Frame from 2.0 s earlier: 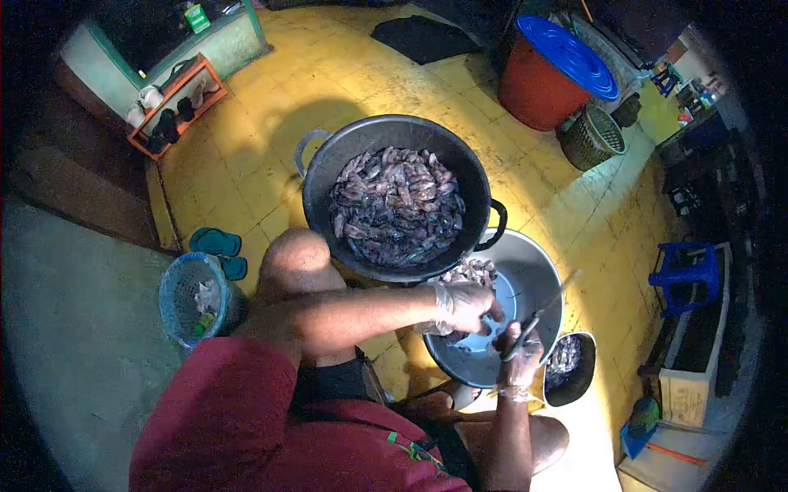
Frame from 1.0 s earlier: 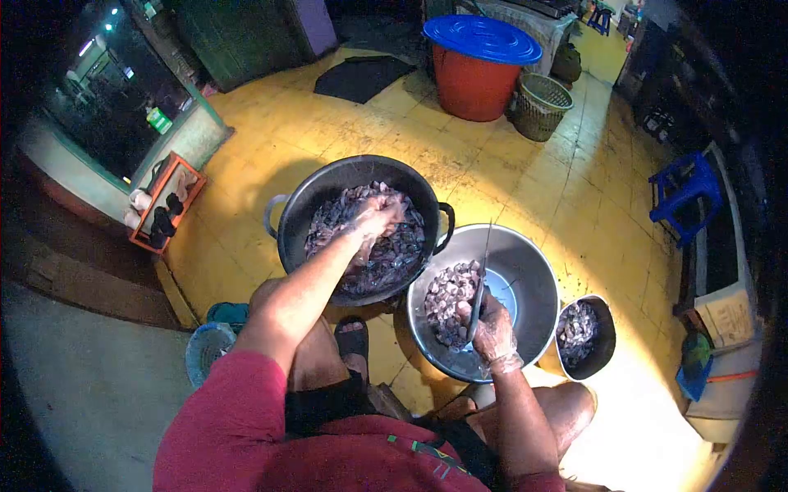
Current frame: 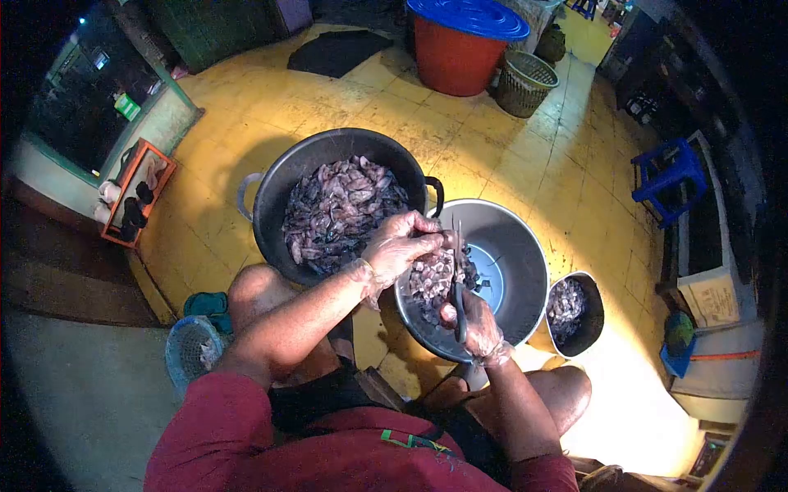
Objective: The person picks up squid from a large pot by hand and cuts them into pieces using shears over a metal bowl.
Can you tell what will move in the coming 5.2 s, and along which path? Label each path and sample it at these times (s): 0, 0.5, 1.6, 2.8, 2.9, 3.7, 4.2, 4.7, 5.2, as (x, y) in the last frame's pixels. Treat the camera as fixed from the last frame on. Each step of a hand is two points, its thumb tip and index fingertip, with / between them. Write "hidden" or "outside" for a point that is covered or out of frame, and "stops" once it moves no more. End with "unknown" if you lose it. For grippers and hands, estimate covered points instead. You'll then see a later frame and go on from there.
black-handled shears: (458, 278) (462, 283) (462, 286) (480, 268) (472, 268) (461, 281) (472, 277) (458, 284) (468, 281)
raw squid: (441, 239) (453, 254) (454, 254) hidden hidden hidden hidden hidden hidden
raw squid: hidden hidden hidden (393, 197) (402, 196) (450, 235) (450, 239) (453, 240) (447, 236)
left hand: (437, 237)/(435, 232) (449, 254)/(446, 249) (450, 264)/(445, 257) (395, 200)/(391, 199) (404, 197)/(402, 195) (445, 241)/(438, 235) stops
right hand: (438, 312)/(448, 300) (441, 317)/(449, 310) (443, 316)/(455, 321) (462, 296)/(471, 293) (455, 300)/(466, 302) (443, 315)/(453, 319) (451, 308)/(458, 315) (440, 316)/(452, 318) (446, 310)/(454, 312)

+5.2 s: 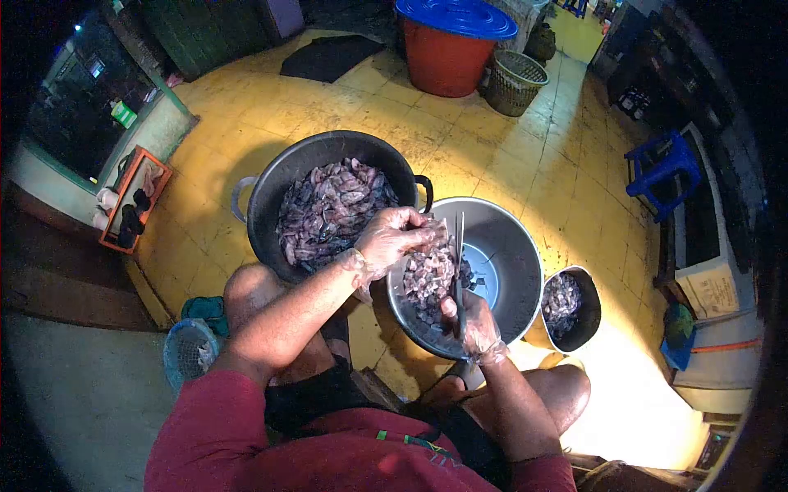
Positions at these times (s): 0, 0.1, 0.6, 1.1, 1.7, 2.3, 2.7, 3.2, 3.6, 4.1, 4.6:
black-handled shears: (458, 276) (449, 280) (449, 285) (488, 266) (472, 265) (450, 283) (451, 276) (463, 270) (449, 280) (460, 272) (446, 283)
raw squid: (435, 230) (436, 233) (444, 252) hidden hidden hidden hidden hidden hidden hidden hidden
raw squid: hidden hidden hidden hidden (359, 195) (428, 228) (440, 235) stops
left hand: (432, 231)/(428, 231) (432, 234)/(429, 232) (436, 261)/(428, 256) (434, 269)/(439, 262) (357, 202)/(356, 197) (430, 230)/(429, 223) (435, 237)/(431, 233) (434, 235)/(430, 231) (434, 239)/(427, 236) (432, 238)/(428, 236) (432, 242)/(422, 237)
right hand: (437, 304)/(445, 307) (433, 309)/(440, 307) (427, 313)/(443, 309) (463, 284)/(468, 292) (448, 293)/(461, 295) (430, 314)/(434, 309) (431, 310)/(443, 309) (440, 303)/(446, 305) (430, 314)/(444, 313) (438, 302)/(448, 308) (427, 314)/(440, 310)

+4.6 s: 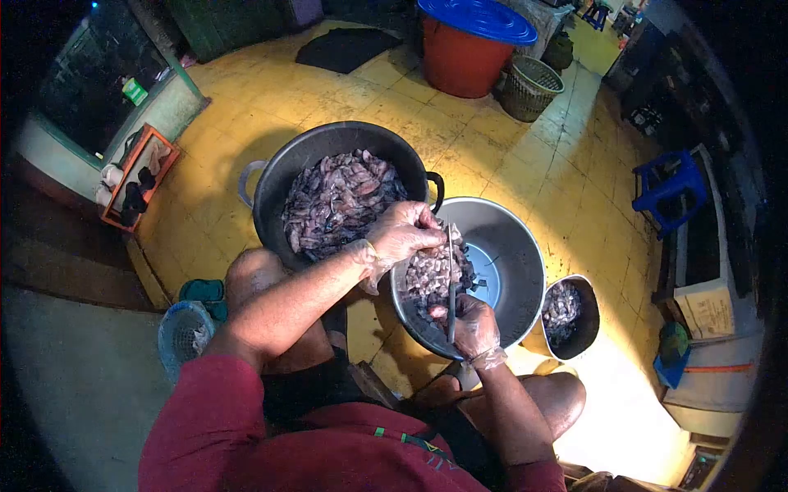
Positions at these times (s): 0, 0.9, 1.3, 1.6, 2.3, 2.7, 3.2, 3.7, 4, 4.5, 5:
black-handled shears: (452, 282) (497, 270) (486, 269) (479, 268) (481, 262) (480, 265) (479, 264) (459, 281) (463, 276) (477, 270) (459, 278)
raw squid: hidden hidden hidden hidden hidden hidden (388, 191) (448, 233) (457, 236) (452, 230) (458, 237)
left hand: (442, 239)/(433, 233) (427, 301)/(434, 295) (425, 257)/(428, 251) (383, 185)/(380, 177) (389, 183)/(389, 178) (392, 188)/(391, 185) (390, 202)/(395, 195) (445, 231)/(449, 222) (452, 233)/(449, 229) (446, 225)/(445, 222) (450, 233)/(445, 228)
right hand: (432, 312)/(445, 308) (488, 274)/(479, 297) (475, 278)/(473, 299) (462, 286)/(465, 299) (463, 289)/(471, 301) (462, 292)/(472, 296) (463, 290)/(470, 293) (444, 305)/(446, 310) (441, 307)/(450, 312) (457, 296)/(459, 303) (440, 310)/(445, 309)

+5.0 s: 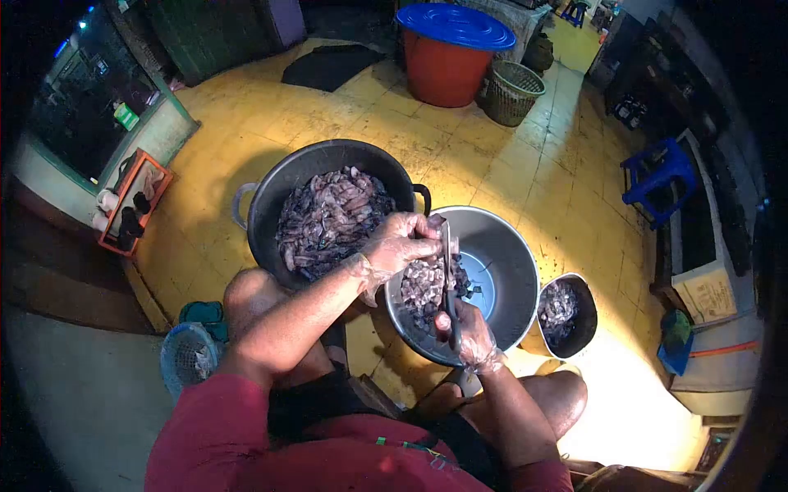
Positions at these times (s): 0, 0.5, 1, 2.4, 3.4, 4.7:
black-handled shears: (449, 285) (458, 279) (455, 283) (451, 286) (452, 287) (466, 269)
left hand: (437, 243)/(431, 239) (442, 267)/(437, 261) (434, 245)/(442, 249) (438, 249)/(433, 246) (442, 263)/(435, 258) (372, 187)/(375, 187)
right hand: (432, 318)/(438, 317) (439, 307)/(451, 316) (443, 310)/(441, 317) (429, 320)/(435, 312) (431, 317)/(442, 317) (448, 299)/(462, 305)

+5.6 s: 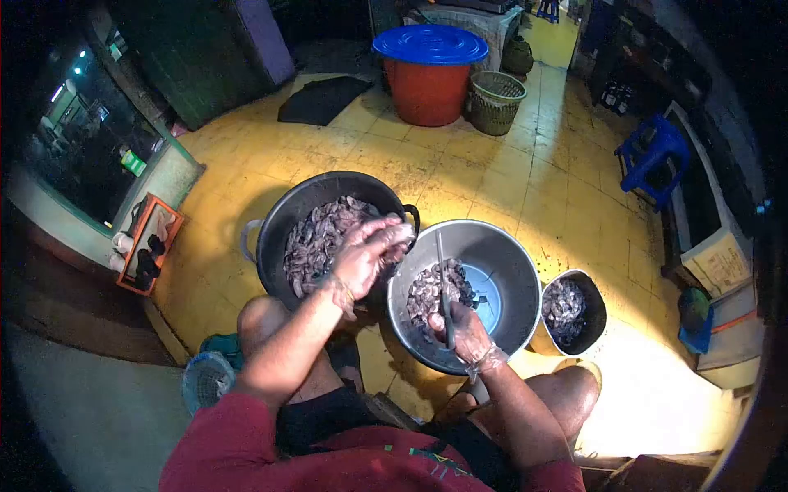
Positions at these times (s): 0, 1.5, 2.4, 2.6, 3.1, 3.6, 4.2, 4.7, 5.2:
black-handled shears: (445, 289) (438, 296) (437, 297) (438, 299) (442, 294) (439, 297) (443, 294) (479, 293) (497, 303)
raw squid: (398, 236) (420, 254) (421, 258) (422, 268) (427, 276) (425, 264) (426, 272) hidden hidden
left hand: (391, 232)/(397, 222) (418, 254)/(414, 253) (418, 259)/(412, 256) (420, 269)/(411, 266) (424, 283)/(418, 277) (421, 266)/(415, 264) (427, 285)/(419, 278) (428, 319)/(435, 302) (421, 304)/(428, 291)
right hand: (429, 319)/(439, 319) (423, 324)/(437, 330) (423, 328)/(439, 327) (423, 330)/(433, 326) (429, 322)/(441, 329) (423, 324)/(436, 327) (431, 325)/(447, 332) (482, 310)/(496, 318) (486, 315)/(506, 321)

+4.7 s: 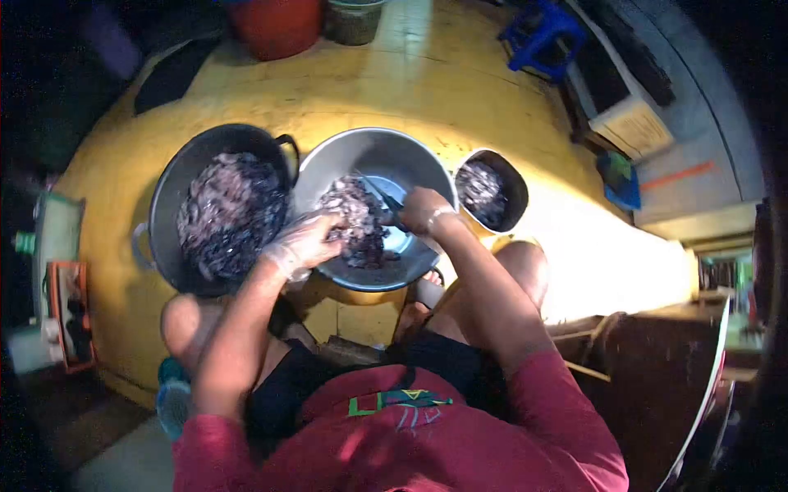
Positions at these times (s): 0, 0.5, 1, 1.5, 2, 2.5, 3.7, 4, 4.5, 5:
black-handled shears: (387, 199) (409, 203) (398, 197) (382, 201) (378, 200) (388, 195) (386, 208) (389, 207) (388, 202) (379, 171)
left hand: (342, 245)/(343, 225) (328, 232)/(330, 216) (294, 219)/(294, 198) (218, 195)/(220, 184) (244, 185)/(239, 185) (235, 184)/(229, 171) (245, 210)/(238, 183) (245, 211)/(238, 184) (227, 205)/(222, 182) (240, 196)/(234, 194)
right hand: (396, 216)/(413, 218) (403, 219)/(426, 219) (392, 221)/(414, 210) (385, 228)/(414, 218) (384, 227)/(412, 218) (398, 217)/(416, 214) (396, 221)/(414, 218) (396, 221)/(416, 217) (398, 216)/(414, 212) (391, 193)/(400, 186)

